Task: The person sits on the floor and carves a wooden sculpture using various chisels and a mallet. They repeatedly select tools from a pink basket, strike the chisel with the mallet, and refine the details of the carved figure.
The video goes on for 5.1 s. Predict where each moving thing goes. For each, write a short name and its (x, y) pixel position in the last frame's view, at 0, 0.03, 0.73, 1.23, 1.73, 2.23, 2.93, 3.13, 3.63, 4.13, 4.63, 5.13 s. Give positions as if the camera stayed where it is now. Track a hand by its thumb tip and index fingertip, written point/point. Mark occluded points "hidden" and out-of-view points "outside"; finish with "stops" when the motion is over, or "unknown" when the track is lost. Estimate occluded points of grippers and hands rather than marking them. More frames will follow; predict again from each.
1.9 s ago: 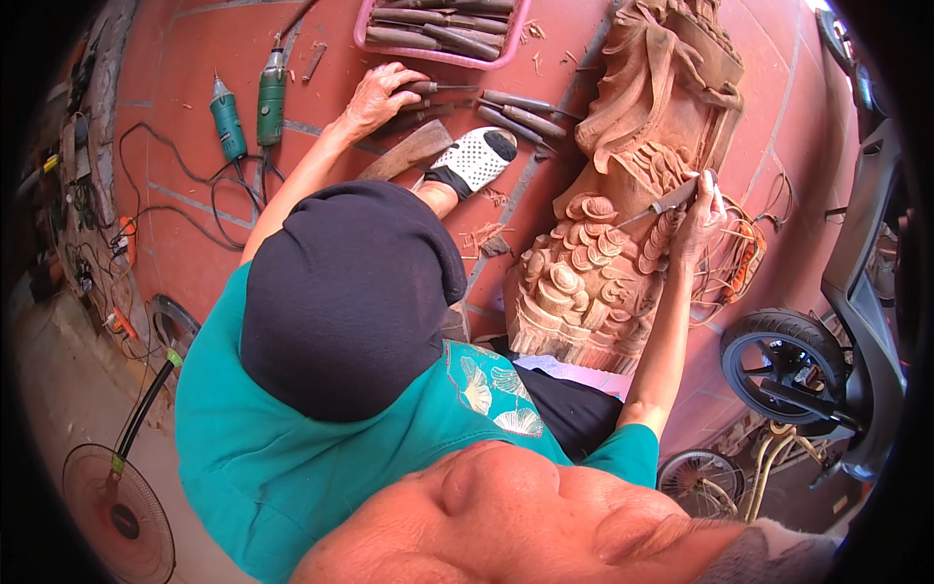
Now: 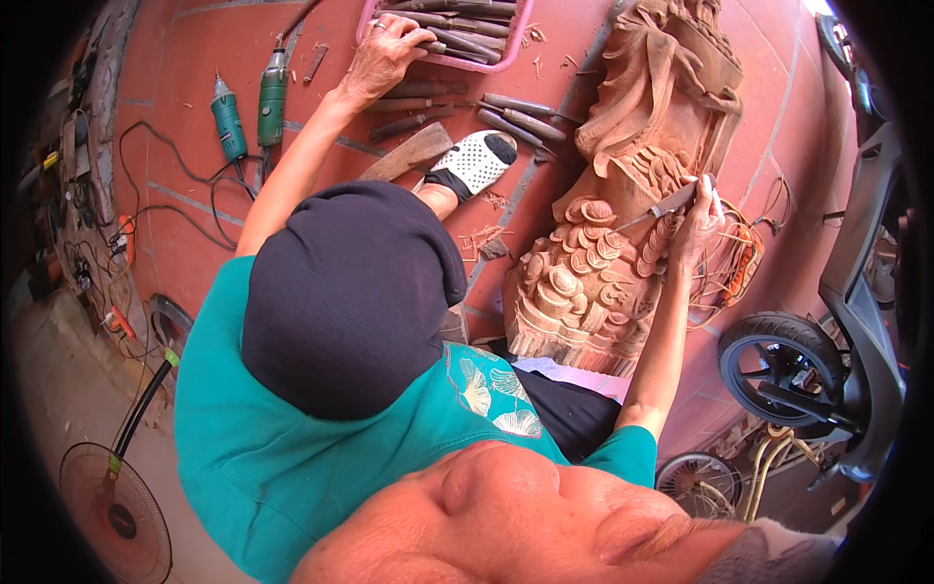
slim chisel with brown wooden handle: (429, 47) (429, 47) (415, 24) (404, 22) stops
broad chisel with thick brown handle: (423, 89) (423, 89) (423, 89) (423, 89) (418, 89) (434, 71) (444, 2) (449, 2) outside (475, 8) stops
left hand: (421, 49)/(433, 35) (421, 48)/(434, 34) (400, 25)/(415, 12) (403, 64)/(408, 46) (403, 91)/(408, 77) (406, 77)/(412, 63) (423, 9)/outside (433, 7)/outside outside (443, 8)/(454, 16) outside (415, 97)/(420, 85)

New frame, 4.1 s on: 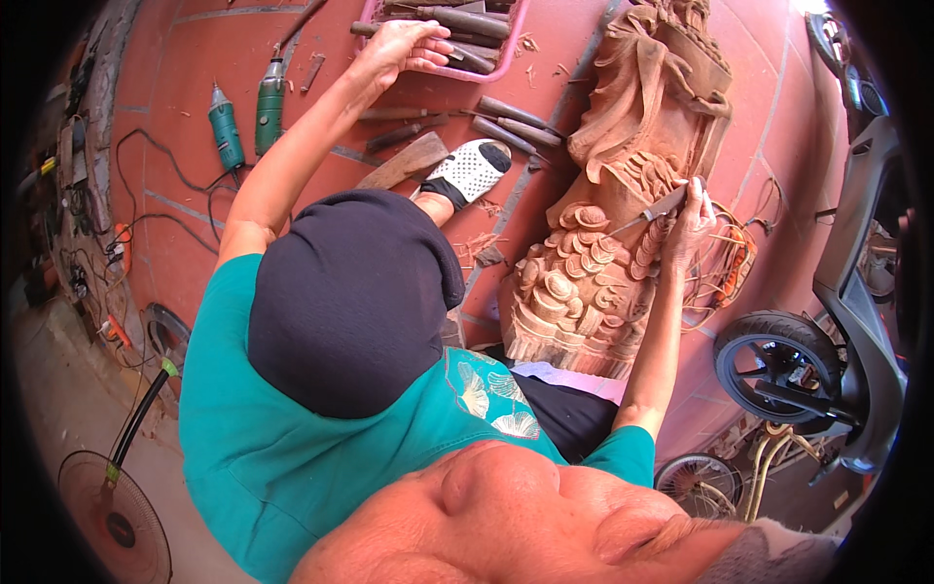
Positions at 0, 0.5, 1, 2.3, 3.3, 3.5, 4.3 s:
gouge with light brown handle: (407, 112) (407, 112) (409, 113) (417, 91) (424, 118) (423, 98) (424, 27)
left hand: (436, 23)/(446, 30) (455, 12)/(459, 12) (409, 111)/(414, 99) (404, 98)/(412, 84) (419, 117)/(427, 124) (417, 103)/(420, 100) (403, 42)/(405, 31)

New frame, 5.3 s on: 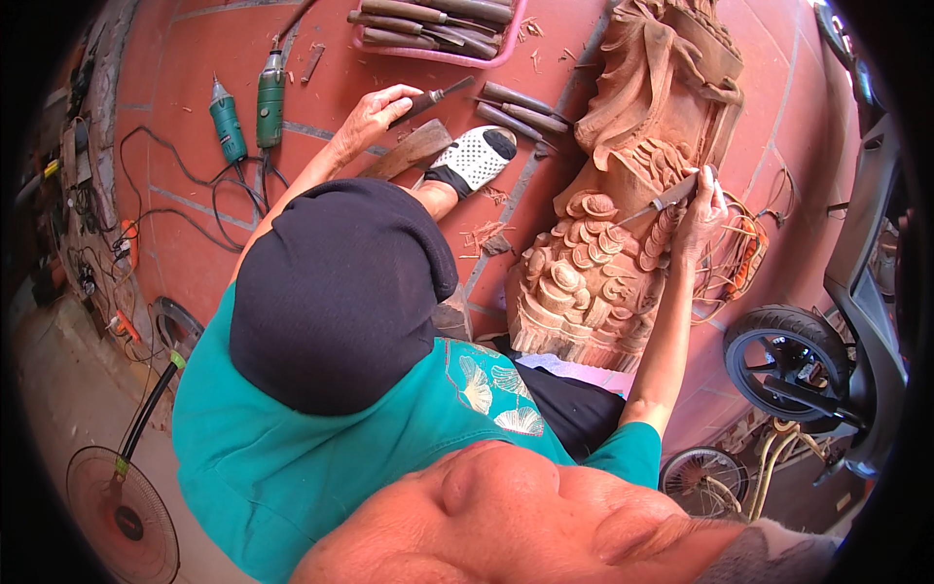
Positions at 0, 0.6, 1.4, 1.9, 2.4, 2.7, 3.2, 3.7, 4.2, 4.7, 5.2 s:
flat chisel with flared blade: (534, 118) (534, 118) (534, 118) (534, 118) (513, 94) (473, 116) (477, 124) outside hidden hidden hidden
narrow gouge with long brown handle: (527, 102) (527, 102) (527, 102) (527, 102) (527, 102) (527, 102) (527, 102) (527, 102) (527, 102) (546, 110) (519, 100)
left hand: (409, 103)/(418, 99) (413, 90)/(424, 79) outside (494, 99)/(513, 88) (488, 99)/(495, 90) (439, 130)/(460, 124) (444, 141)/(471, 134) outside outside (516, 111)/(524, 104) (515, 90)/(516, 89)

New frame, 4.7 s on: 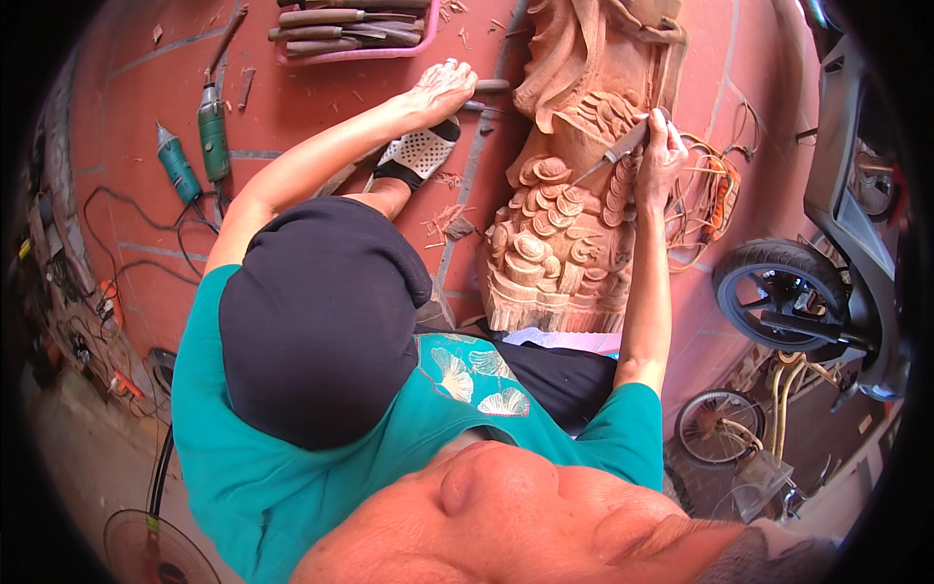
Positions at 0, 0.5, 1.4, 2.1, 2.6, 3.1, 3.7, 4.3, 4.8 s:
narrow gouge with long brown handle: (483, 85) (448, 80) (414, 61) (399, 66) (397, 71) (370, 27) (377, 2) hidden hidden
thin chisel with dark gray handle: (471, 107) (471, 107) (471, 107) (471, 107) (471, 107) (471, 107) (471, 107) (464, 108) (423, 109)
left hand: (457, 91)/(464, 83) (447, 71)/(448, 70) (403, 44)/(417, 48) (392, 49)/(396, 45) (392, 55)/(395, 47) (354, 18)/(365, 19) outside (448, 113)/(453, 93) (414, 110)/(412, 111)

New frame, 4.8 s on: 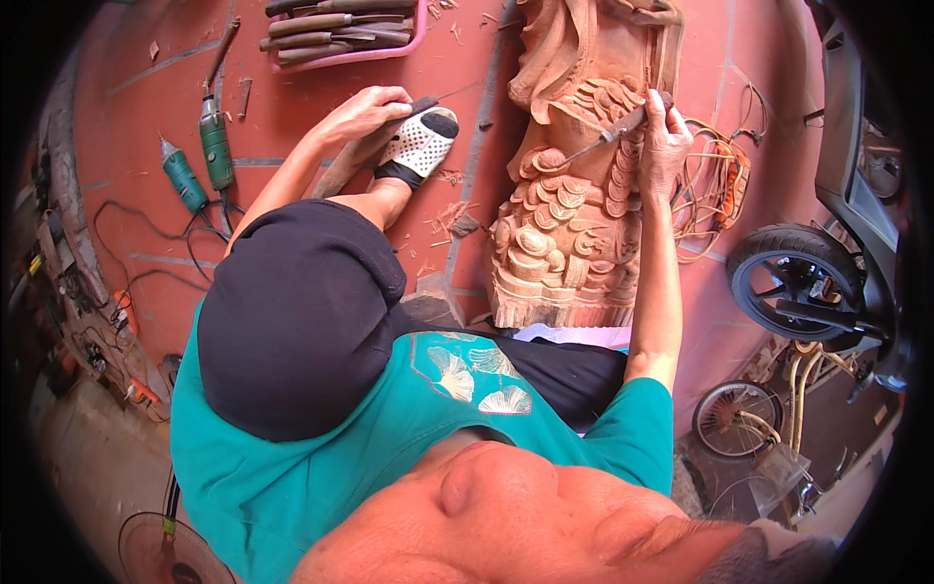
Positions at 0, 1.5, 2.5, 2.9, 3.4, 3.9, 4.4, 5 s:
narrow chisel with dark brown handle: (619, 128) (621, 125) (623, 102) (702, 134) (726, 196) (701, 234) (697, 285) (689, 275)
thin chisel with dark gray handle: (416, 108) outside hidden hidden hidden hidden hidden hidden
left hand: (408, 109)/(407, 111) outside (331, 179)/(325, 154) (326, 171)/(321, 153) (313, 156)/(311, 141) (245, 103)/(252, 80) (659, 261)/(681, 235) (672, 272)/(694, 277)
right hand: (651, 92)/(639, 103) (648, 92)/(639, 105) (662, 81)/(652, 86) (746, 136)/(728, 124) (765, 204)/(754, 189) (744, 240)/(730, 230) (731, 309)/(732, 291) (670, 281)/(683, 274)

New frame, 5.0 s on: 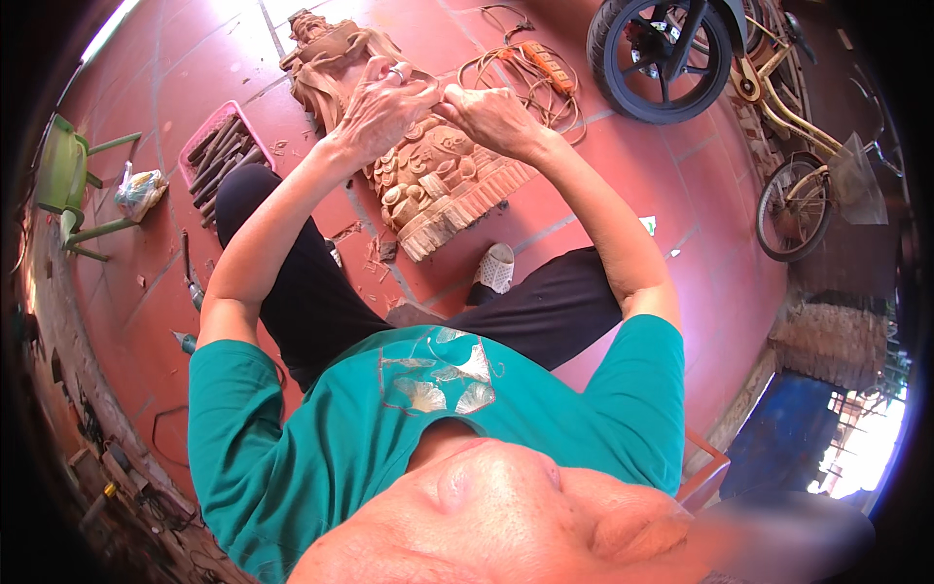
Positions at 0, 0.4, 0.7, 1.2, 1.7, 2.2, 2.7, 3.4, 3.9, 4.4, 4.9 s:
narrow chisel with dark brown handle: (442, 96) (403, 111) (368, 99) (402, 121) (399, 131) (424, 130) (408, 128) (430, 103) (456, 97) (453, 97) (452, 88)
left hand: (422, 105)/(439, 93) (342, 104)/(351, 102) (319, 113)/(319, 115) (391, 138)/(386, 121) (388, 120)/(391, 130) (418, 150)/(415, 139) (399, 115)/(404, 138) (407, 121)/(421, 130) (406, 162)/(414, 153) (407, 163)/(399, 167) (403, 149)/(393, 158)
right hand: (436, 111)/(458, 106) (457, 128)/(472, 121) (473, 118)/(464, 84) (424, 123)/(426, 115) (434, 122)/(431, 119) (432, 105)/(435, 117) (437, 84)/(427, 98) (449, 66)/(434, 80) (479, 53)/(461, 65) (478, 59)/(468, 59) (476, 54)/(471, 56)

